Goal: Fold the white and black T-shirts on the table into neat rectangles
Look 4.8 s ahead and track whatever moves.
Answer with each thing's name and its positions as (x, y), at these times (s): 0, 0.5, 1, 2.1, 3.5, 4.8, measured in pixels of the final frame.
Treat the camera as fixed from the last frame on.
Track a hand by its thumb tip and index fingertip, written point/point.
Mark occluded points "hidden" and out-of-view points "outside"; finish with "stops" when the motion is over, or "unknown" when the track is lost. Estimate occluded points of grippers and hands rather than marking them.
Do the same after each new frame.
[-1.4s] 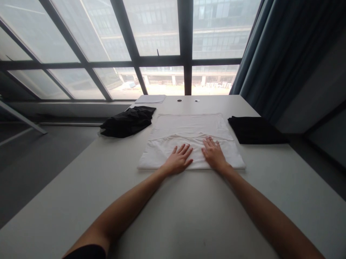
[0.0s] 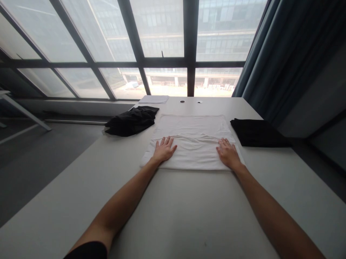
white T-shirt: (194, 140) (194, 140) (194, 140) (194, 145) (194, 156) (195, 154)
left hand: (176, 145)/(174, 138) (171, 148)/(170, 140) (151, 167)/(155, 154) (140, 168)/(145, 166) (155, 140)/(152, 143) (194, 155)/(196, 147)
right hand: (219, 147)/(219, 140) (221, 147)/(220, 142) (228, 164)/(223, 155) (248, 171)/(242, 170) (233, 138)/(231, 137) (194, 157)/(191, 146)

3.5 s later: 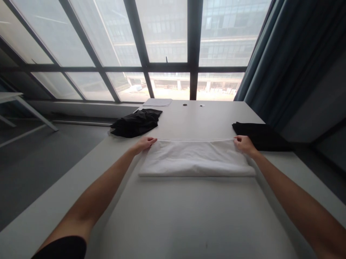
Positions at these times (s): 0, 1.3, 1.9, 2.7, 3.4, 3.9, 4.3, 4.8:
left hand: (159, 141)/(156, 144) (196, 157)/(198, 149) (197, 160)/(196, 150) (169, 145)/(165, 139) unknown
right hand: (235, 140)/(233, 140) (196, 158)/(193, 148) (228, 155)/(228, 147) (224, 145)/(226, 139) (209, 151)/(209, 144) (213, 150)/(214, 143) (213, 150)/(214, 143) (207, 152)/(207, 145)

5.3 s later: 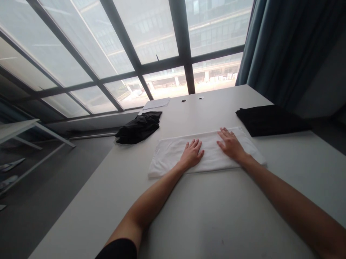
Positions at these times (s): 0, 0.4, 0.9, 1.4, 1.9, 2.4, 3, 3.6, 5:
left hand: (203, 151)/(202, 142) (204, 151)/(204, 143) (204, 151)/(204, 143) (201, 149)/(202, 141) (193, 144)/(192, 136) (203, 143)/(202, 137) (202, 142)/(203, 137) (168, 146)/(167, 140) (195, 156)/(193, 146)
right hand: (218, 141)/(217, 133) (225, 138)/(226, 132) (213, 147)/(210, 139) (228, 136)/(228, 130) (221, 142)/(219, 135) (221, 142)/(219, 135) (220, 142)/(219, 135) (221, 142)/(220, 135) (233, 141)/(233, 134)

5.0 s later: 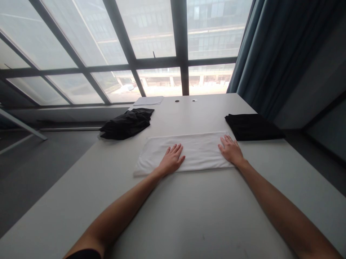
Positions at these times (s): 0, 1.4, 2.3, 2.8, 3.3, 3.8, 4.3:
white T-shirt: (191, 153) (191, 153) (194, 152) (178, 154) (176, 153) (174, 150) (165, 154)
left hand: (183, 157)/(183, 147) (189, 147)/(188, 140) (188, 147)/(189, 140) (185, 136)/(191, 137) (190, 143)/(184, 133) (178, 141)/(177, 127) (152, 149)/(153, 137)
right hand: (220, 145)/(221, 138) (228, 144)/(230, 141) (229, 143)/(231, 143) (186, 146)/(185, 143) (202, 144)/(199, 142) (190, 167)/(188, 149) (190, 169)/(181, 155)

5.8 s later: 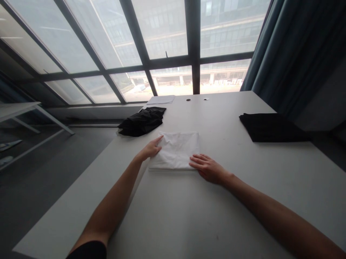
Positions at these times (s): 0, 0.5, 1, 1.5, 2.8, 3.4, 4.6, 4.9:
white T-shirt: (176, 151) (178, 151) (178, 151) (178, 151) (176, 151) (174, 151) (170, 140) (192, 137)
left hand: (162, 147)/(163, 136) (179, 149)/(179, 140) (180, 150)/(179, 140) (183, 142)/(181, 134) (196, 149)/(194, 149) (195, 145)/(190, 145) (157, 120)/(158, 125) (168, 128)/(169, 130)
right hand: (200, 169)/(189, 165) (194, 170)/(188, 162) (182, 143)/(186, 135) (189, 142)/(193, 134) (199, 146)/(200, 146) (202, 140)/(193, 146) (195, 148)/(188, 146) (215, 131)/(215, 124)

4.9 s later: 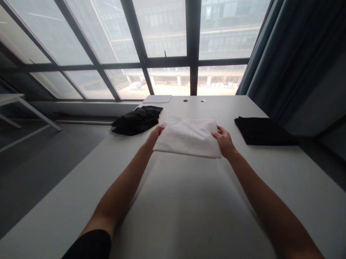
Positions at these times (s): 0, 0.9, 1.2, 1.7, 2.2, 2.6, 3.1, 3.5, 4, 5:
white T-shirt: (188, 138) (196, 147) (196, 147) (194, 148) (198, 148) (261, 122) (266, 127) stops
left hand: (164, 129)/(164, 130) (189, 148)/(188, 139) (188, 147)/(188, 139) (176, 145)/(174, 141) (186, 145)/(184, 134) (233, 121)/(232, 112) unknown
right hand: (211, 133)/(211, 127) (210, 139)/(213, 132) (213, 137)/(214, 135) (215, 146)/(216, 147) (218, 147)/(214, 140) (280, 118)/(269, 117) (286, 127)/(285, 125) (284, 127)/(287, 126) (277, 126)/(278, 122) (200, 147)/(200, 141)

